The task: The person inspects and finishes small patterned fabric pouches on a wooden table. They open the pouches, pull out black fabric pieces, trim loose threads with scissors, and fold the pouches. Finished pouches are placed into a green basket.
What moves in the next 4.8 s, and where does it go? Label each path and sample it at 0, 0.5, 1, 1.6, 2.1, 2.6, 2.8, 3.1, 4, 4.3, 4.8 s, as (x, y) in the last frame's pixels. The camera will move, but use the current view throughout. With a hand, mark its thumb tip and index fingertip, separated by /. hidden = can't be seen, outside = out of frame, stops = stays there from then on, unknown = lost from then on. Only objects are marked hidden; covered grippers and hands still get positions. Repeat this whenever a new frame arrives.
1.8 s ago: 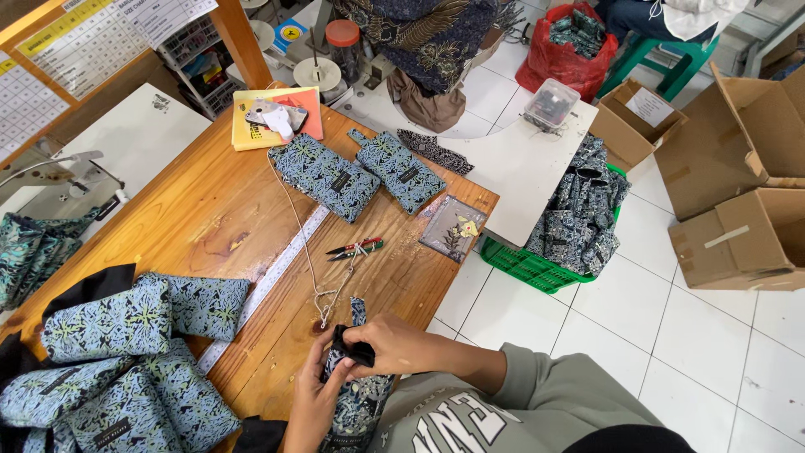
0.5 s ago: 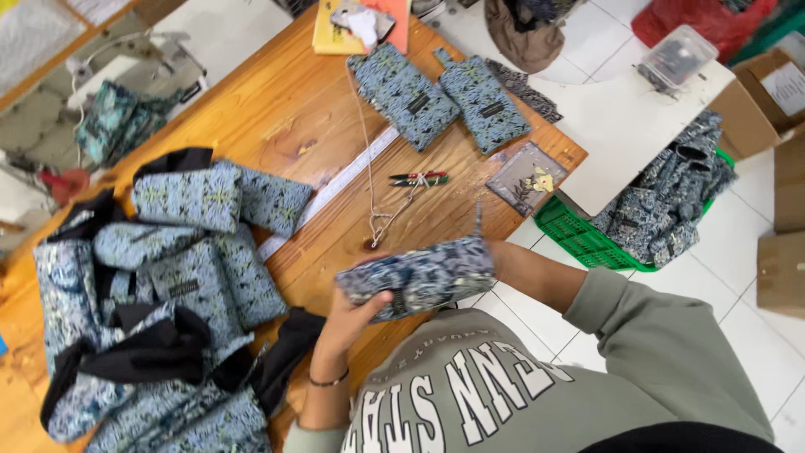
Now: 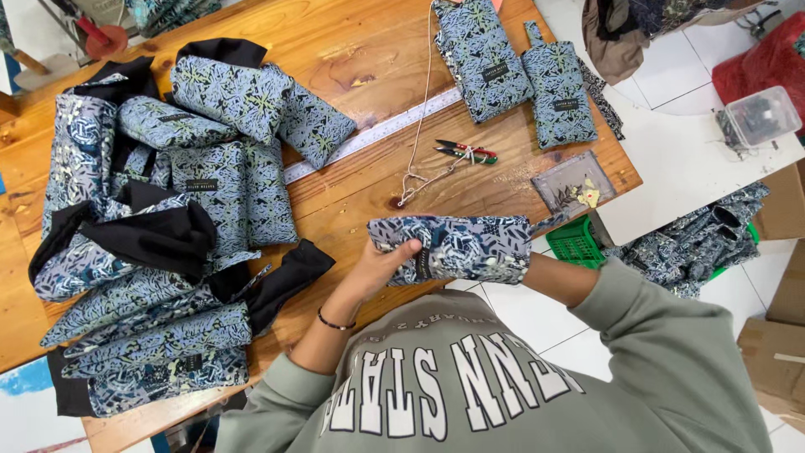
navy and grey patterned fabric pouch: (450, 249) (454, 240) (448, 227) (380, 191) (403, 218) (415, 211) (407, 256) (391, 253) (413, 279) (421, 290) (418, 276)
left hand: (421, 242)/(429, 218) (388, 218)/(414, 202) (389, 231)/(394, 227) (351, 223)/(329, 193) (380, 240)/(376, 206) (393, 224)/(392, 225) (389, 229)/(388, 230) (357, 238)/(361, 228) (369, 248)/(365, 241) (384, 276)/(371, 275) (385, 269)/(364, 238)
right hand: (439, 245)/(416, 243) (441, 237)/(421, 238) (454, 223)/(440, 220) (423, 169)/(440, 175) (432, 230)/(412, 217) (417, 178)/(427, 166) (385, 207)/(402, 196) (399, 218)/(406, 192) (410, 246)/(419, 240) (426, 280)/(451, 262) (433, 264)/(434, 225)

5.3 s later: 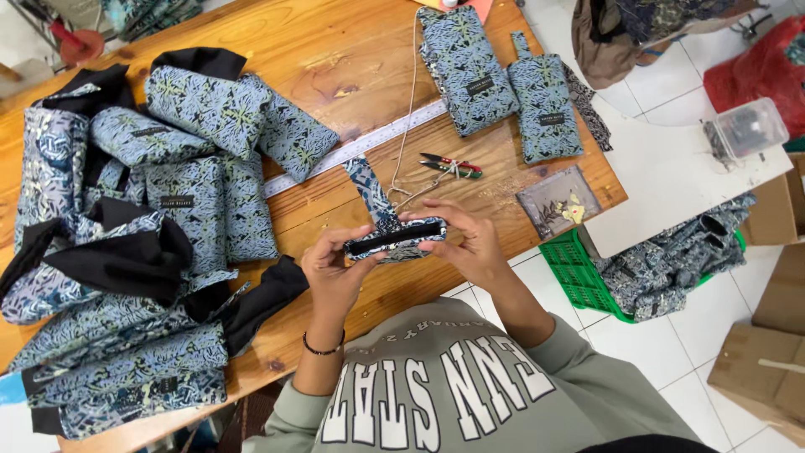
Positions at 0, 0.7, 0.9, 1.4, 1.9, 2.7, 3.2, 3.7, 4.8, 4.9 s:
navy and grey patterned fabric pouch: (398, 242) (421, 223) (427, 219) (418, 211) (389, 211) (402, 187) (388, 193) (357, 188) (460, 232) (464, 239)
left hand: (382, 254)/(365, 231) (396, 231)/(398, 212) (401, 227)/(405, 208) (395, 214)/(402, 217) (377, 208)/(372, 199) (396, 202)/(401, 186) (384, 213)/(379, 192) (353, 208)/(345, 185) (437, 239)/(440, 215) (440, 246)/(448, 222)
right hand: (418, 247)/(412, 220) (445, 217)/(441, 202) (449, 212)/(446, 201) (435, 200)/(427, 186) (428, 215)/(426, 209) (469, 203)/(461, 198) (467, 203)/(465, 199) (504, 156)/(498, 174) (488, 242)/(484, 210) (490, 251)/(491, 221)

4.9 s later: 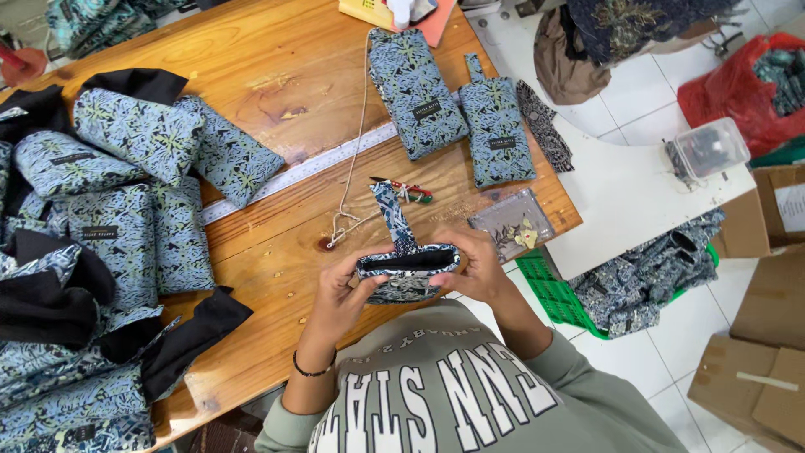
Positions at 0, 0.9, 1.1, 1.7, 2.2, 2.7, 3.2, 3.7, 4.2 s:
navy and grey patterned fabric pouch: (406, 269) (381, 294) (381, 295) (421, 279) (400, 270) (428, 289) (417, 284) (384, 254) (402, 245)
red and green thread snips: (405, 190) (405, 190) (405, 190) (405, 190) (405, 190) (405, 190) (405, 190) (439, 176) (468, 267)
left hand: (383, 276)/(390, 251) (353, 305)/(353, 277) (354, 300)/(354, 275) (403, 300)/(416, 285) (384, 298)/(405, 279) (418, 300)/(419, 267) (396, 296)/(403, 281) (362, 283)/(378, 266) (383, 276)/(400, 261)
right hand: (430, 283)/(434, 249) (429, 310)/(428, 306) (438, 305)/(442, 310) (466, 299)/(469, 283) (474, 307)/(485, 302) (465, 287)/(473, 288) (460, 177)/(454, 169) (440, 167)/(434, 172) (459, 275)/(477, 272)

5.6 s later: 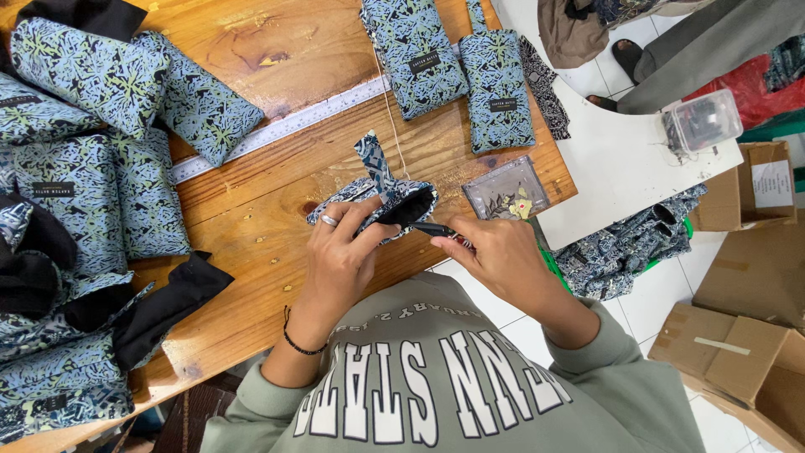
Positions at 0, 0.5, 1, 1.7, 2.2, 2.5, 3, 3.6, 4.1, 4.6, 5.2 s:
navy and grey patterned fabric pouch: (381, 211) (380, 208) (371, 205) (361, 214) (384, 247) (388, 253) (391, 255) (391, 254) (376, 282) (400, 283) (397, 252)
red and green thread snips: (444, 233) (472, 198) (426, 153) (430, 161) stops
left hand: (372, 238)/(390, 225) (365, 238)/(382, 226) (345, 238)/(362, 221) (337, 246)/(352, 227) (406, 278)/(367, 197) (411, 296)/(365, 186) (415, 295)/(366, 187) (416, 290)/(367, 190) (400, 313)/(355, 216) (421, 315)/(384, 219) (417, 287)/(381, 192)
right hand: (435, 244)/(448, 232) (461, 203)/(464, 205) (416, 202)/(414, 179) (444, 145)/(441, 146) (397, 209)/(398, 205) (402, 207)/(406, 211) (409, 233)/(408, 206) (418, 229)/(418, 222) (398, 270)/(395, 248) (404, 274)/(422, 255) (411, 242)/(422, 231)

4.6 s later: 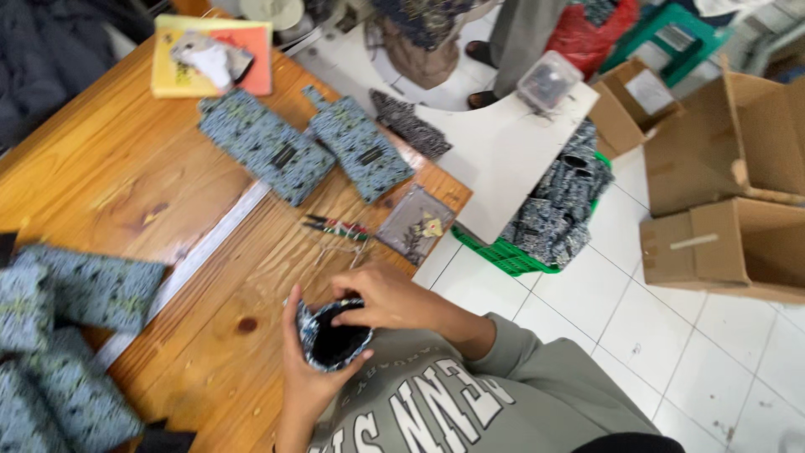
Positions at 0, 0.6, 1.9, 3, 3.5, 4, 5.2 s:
navy and grey patterned fabric pouch: (336, 335) (323, 309) (303, 302) (307, 313) (312, 309) (307, 310) (266, 266)
left hand: (370, 354)/(296, 287) (351, 331)/(281, 265) (289, 325)/(261, 310) (311, 321)/(295, 303) (332, 317)/(317, 299) (311, 308)/(307, 298) (251, 304)/(278, 291)
right hand: (335, 325)/(345, 300) (333, 293)/(340, 279) (329, 303)/(324, 282) (319, 286)/(307, 276) (315, 286)/(320, 274) (309, 295)/(310, 273) (301, 276)/(301, 280)

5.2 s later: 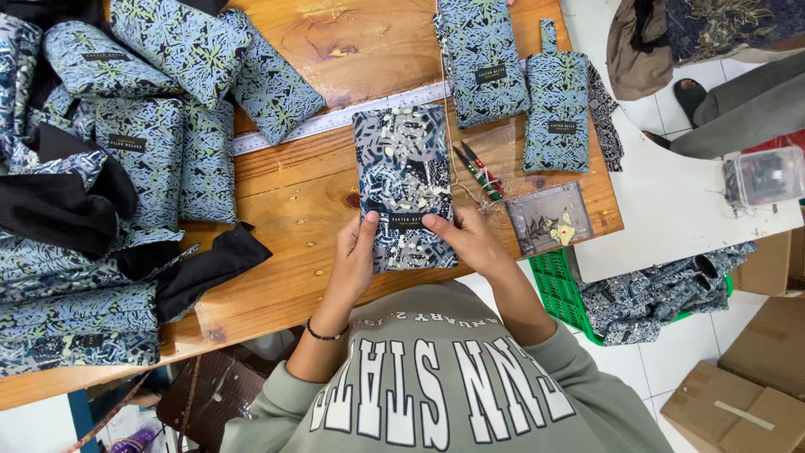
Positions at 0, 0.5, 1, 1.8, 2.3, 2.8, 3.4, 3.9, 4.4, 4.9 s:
navy and grey patterned fabric pouch: (404, 187) (403, 187) (381, 169) (406, 249) (406, 261) (400, 253) (399, 248) (352, 275) (339, 270) (332, 266)
red and green thread snips: (479, 171) (479, 171) (479, 171) (479, 171) (479, 171) (479, 171) (473, 166) (474, 182) (440, 253) (421, 254)
left hand: (375, 212)/(399, 215) (378, 215)/(396, 209) (398, 224)/(388, 205) (393, 230)/(384, 217) (411, 235)/(406, 217) (403, 229)/(395, 218) (403, 222)/(395, 206) (389, 239)/(388, 224) (394, 259)/(383, 240) (390, 251)/(378, 243)
right hand: (427, 217)/(419, 218) (430, 227)/(420, 221) (425, 236)/(425, 239) (439, 226)/(445, 203) (430, 233)/(434, 217) (453, 218)/(447, 198) (459, 181)/(464, 165) (477, 184)/(474, 185) (434, 260)/(443, 248) (418, 259)/(432, 253)

